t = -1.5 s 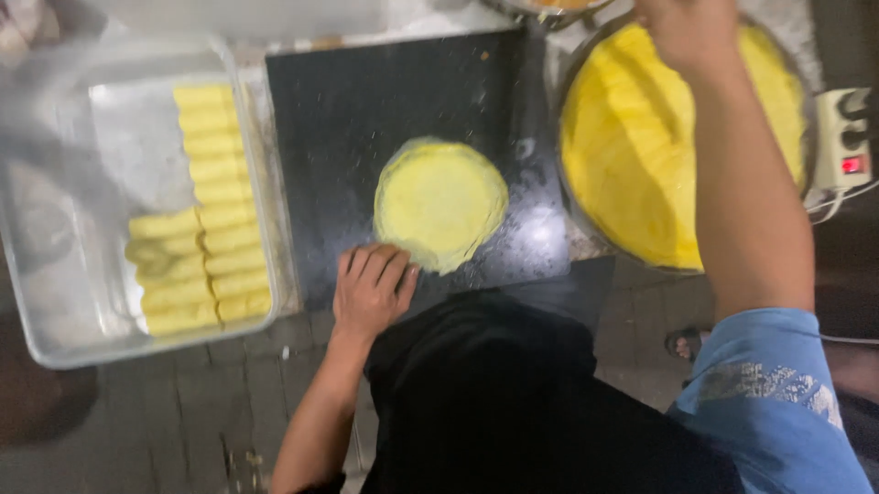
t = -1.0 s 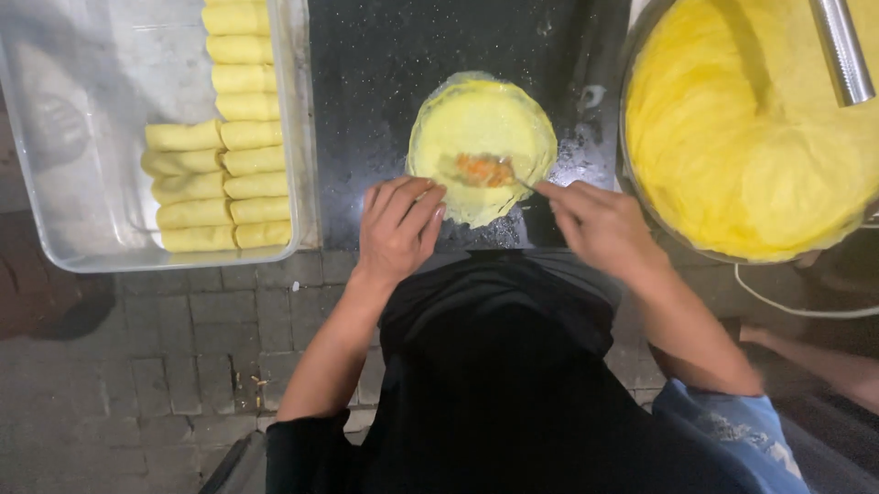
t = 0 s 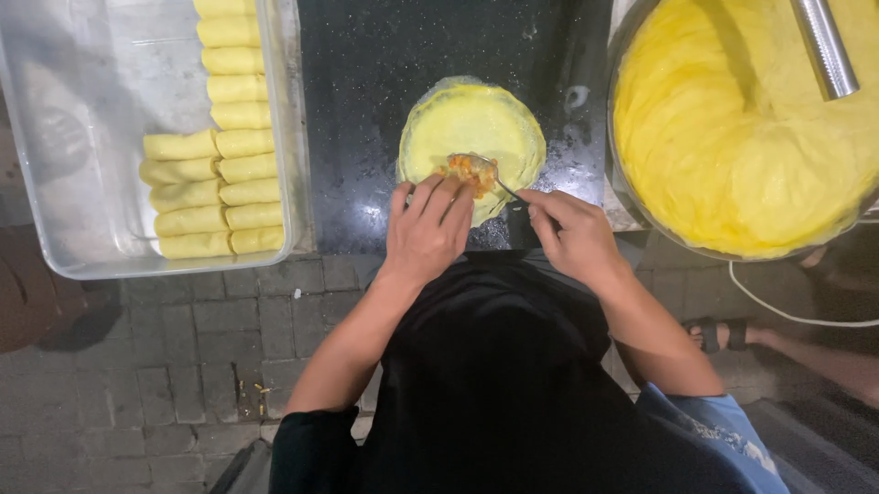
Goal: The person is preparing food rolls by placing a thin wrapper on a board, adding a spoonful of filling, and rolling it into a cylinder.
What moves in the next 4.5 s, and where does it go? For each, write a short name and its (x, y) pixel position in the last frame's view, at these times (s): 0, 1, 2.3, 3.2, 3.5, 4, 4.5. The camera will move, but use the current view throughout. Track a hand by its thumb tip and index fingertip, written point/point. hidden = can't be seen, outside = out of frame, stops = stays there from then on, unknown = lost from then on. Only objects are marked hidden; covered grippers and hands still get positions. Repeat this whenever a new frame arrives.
spoonful of orange vegetable filling: (471, 176) (479, 169) (464, 192) (473, 189) (480, 190) (461, 188) (458, 189)
left hand: (471, 197)/(474, 185) (485, 186)/(480, 186) (447, 204)/(441, 184) (465, 202)/(464, 192) (476, 201)/(472, 194) (439, 198)/(434, 190) (436, 198)/(434, 184)
right hand: (535, 208)/(518, 195) (543, 213)/(531, 200) (623, 103)/(621, 98) (493, 193)/(492, 186) (498, 191)/(501, 182) (494, 194)/(492, 186) (512, 188)/(518, 166)

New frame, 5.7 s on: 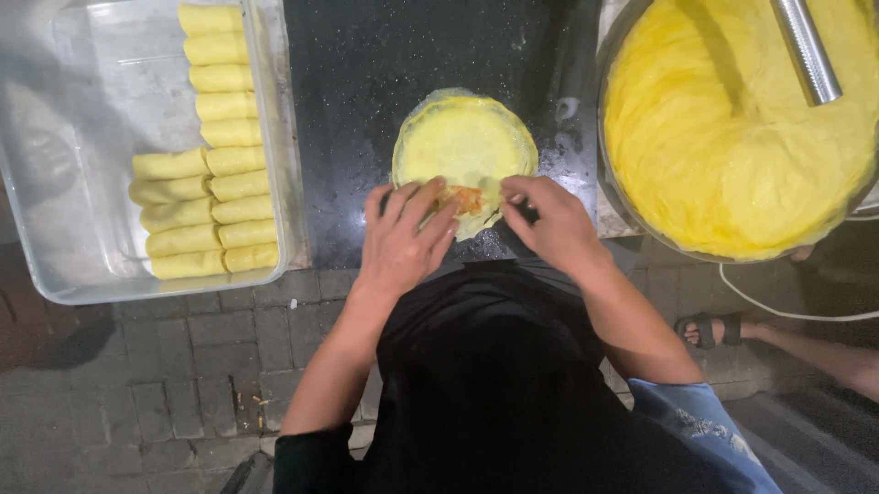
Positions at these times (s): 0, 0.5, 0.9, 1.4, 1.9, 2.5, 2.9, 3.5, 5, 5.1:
spoonful of orange vegetable filling: (463, 200) (449, 201) (449, 201) (449, 201) (451, 200) (445, 199) hidden hidden hidden hidden
left hand: (456, 218)/(455, 207) (428, 226)/(425, 215) (430, 227)/(427, 220) (443, 226)/(437, 223) (450, 221)/(443, 222) (444, 220)/(443, 212) (444, 179)/(436, 167) (453, 199)/(452, 182) (407, 197)/(402, 187) (407, 196)/(404, 189)

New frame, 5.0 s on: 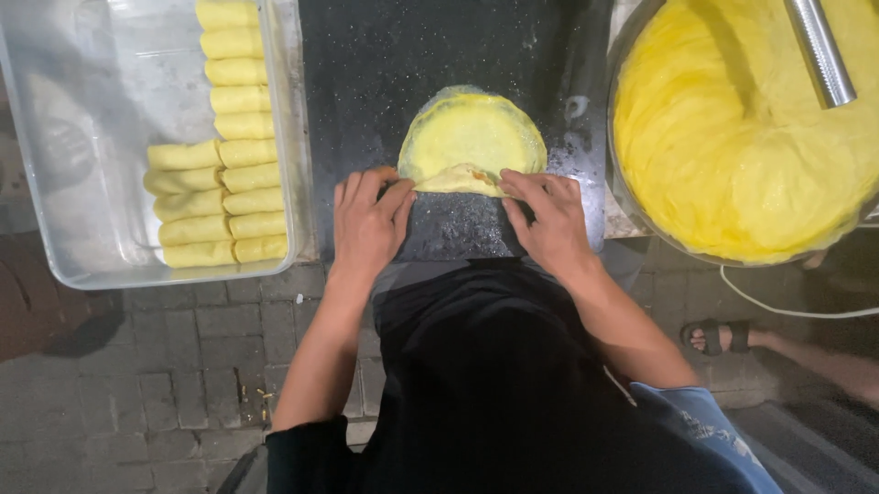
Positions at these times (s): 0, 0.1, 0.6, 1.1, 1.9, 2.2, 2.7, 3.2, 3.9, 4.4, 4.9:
thin yellow wrapper: (472, 143) (472, 142) (479, 144) (470, 140) (473, 136) (472, 134) (472, 135) (474, 126) (474, 113) (480, 105) (486, 94)
left hand: (413, 192)/(409, 183) (414, 191)/(411, 184) (443, 188)/(446, 181) (460, 199)/(465, 191) (463, 158)/(481, 131) (459, 157)/(440, 114) (456, 172)/(459, 156) (466, 156)/(463, 135) (471, 133)/(469, 104) (473, 125)/(470, 87) (474, 90)/(477, 55)
right hand: (508, 198)/(502, 175) (507, 196)/(500, 175) (515, 198)/(519, 191) (476, 209)/(481, 194) (483, 173)/(480, 139) (499, 159)/(517, 126) (478, 182)/(481, 158) (493, 134)/(499, 118) (501, 114)/(493, 99) (494, 111)/(487, 96) (492, 104)/(496, 63)

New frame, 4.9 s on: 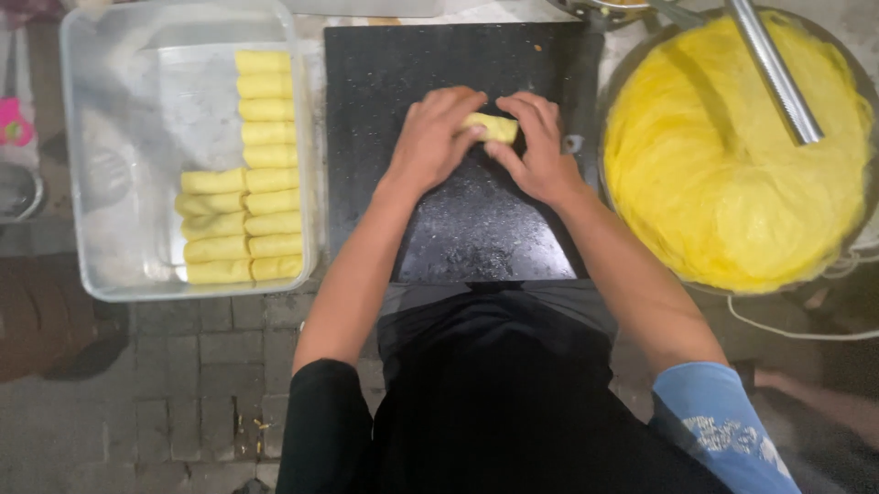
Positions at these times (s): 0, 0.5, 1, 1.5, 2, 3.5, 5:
thin yellow wrapper: (490, 129) (488, 160) (319, 196) (210, 133) (219, 158) (215, 149) (215, 149)
thin yellow wrapper: hidden hidden hidden hidden hidden (756, 230) outside
left hand: (481, 127)/(483, 97) (477, 164)/(477, 156) (316, 221)/(316, 205) (208, 150)/(206, 123) (215, 156)/(226, 146) (723, 233)/(732, 227) outside
right hand: (496, 139)/(500, 104) (487, 178)/(493, 122) (483, 200)/(480, 141) (483, 186)/(477, 146) (480, 177)/(473, 152) (729, 249)/(744, 248) outside

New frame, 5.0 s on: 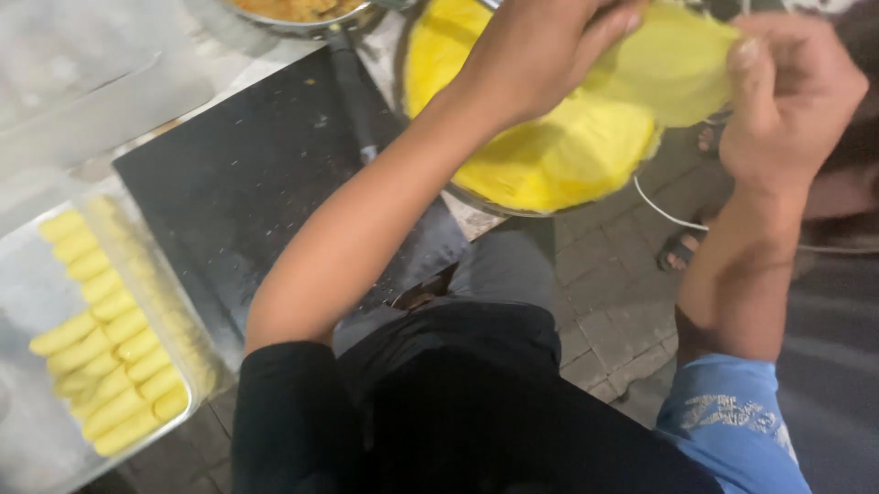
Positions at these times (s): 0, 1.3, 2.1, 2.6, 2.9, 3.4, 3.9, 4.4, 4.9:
thin yellow wrapper: (666, 66) (313, 316) (301, 309) (310, 299) (307, 258) (294, 250) (296, 242) stops
left hand: (636, 17)/(630, 7) (314, 335)/(311, 284) (277, 307)/(279, 287) (245, 312)/(261, 290) (240, 241)/(257, 235) (253, 266)/(218, 249) (292, 301)/(267, 279) (287, 279)/(257, 241) (285, 306)/(239, 274)
right hand: (752, 36)/(743, 30) (306, 296)/(273, 298) (330, 318)/(302, 272) (335, 246)/(324, 244) (306, 210)/(308, 204) (313, 221)/(301, 189) (348, 85)/(343, 78) outside outside

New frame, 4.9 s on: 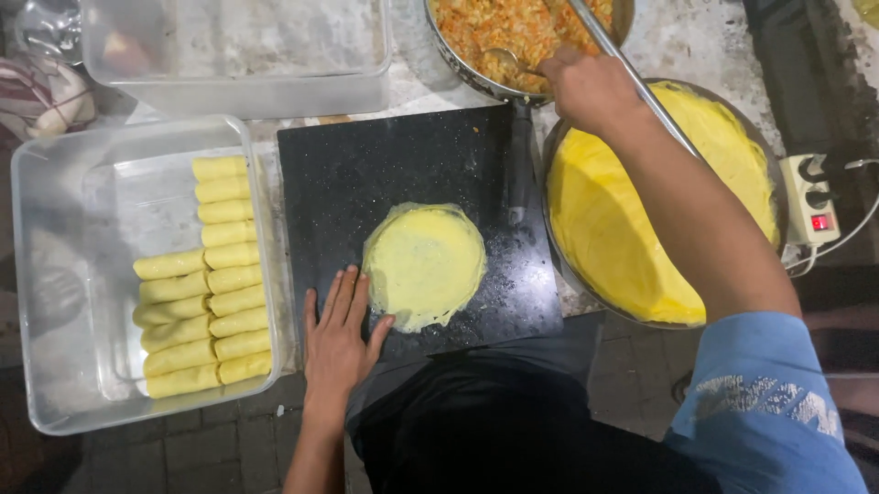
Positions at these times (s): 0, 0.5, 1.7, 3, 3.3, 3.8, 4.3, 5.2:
metal spoon: (527, 69) (533, 81) (459, 288) (466, 291) (467, 294) (475, 281) (469, 290) hidden
left hand: (391, 318)/(365, 275) (392, 317)/(366, 277) (407, 303)/(409, 286) (411, 300)/(406, 293) (406, 296)/(403, 293) (402, 298)/(397, 282) (406, 299)/(411, 291) (405, 326)/(402, 323)
right hand: (571, 87)/(549, 74) (561, 81)/(550, 80) (501, 302)/(480, 291) (506, 311)/(491, 300) (513, 312)/(499, 305) (526, 299)/(516, 293) (520, 310)/(508, 302) (563, 128)/(574, 100)

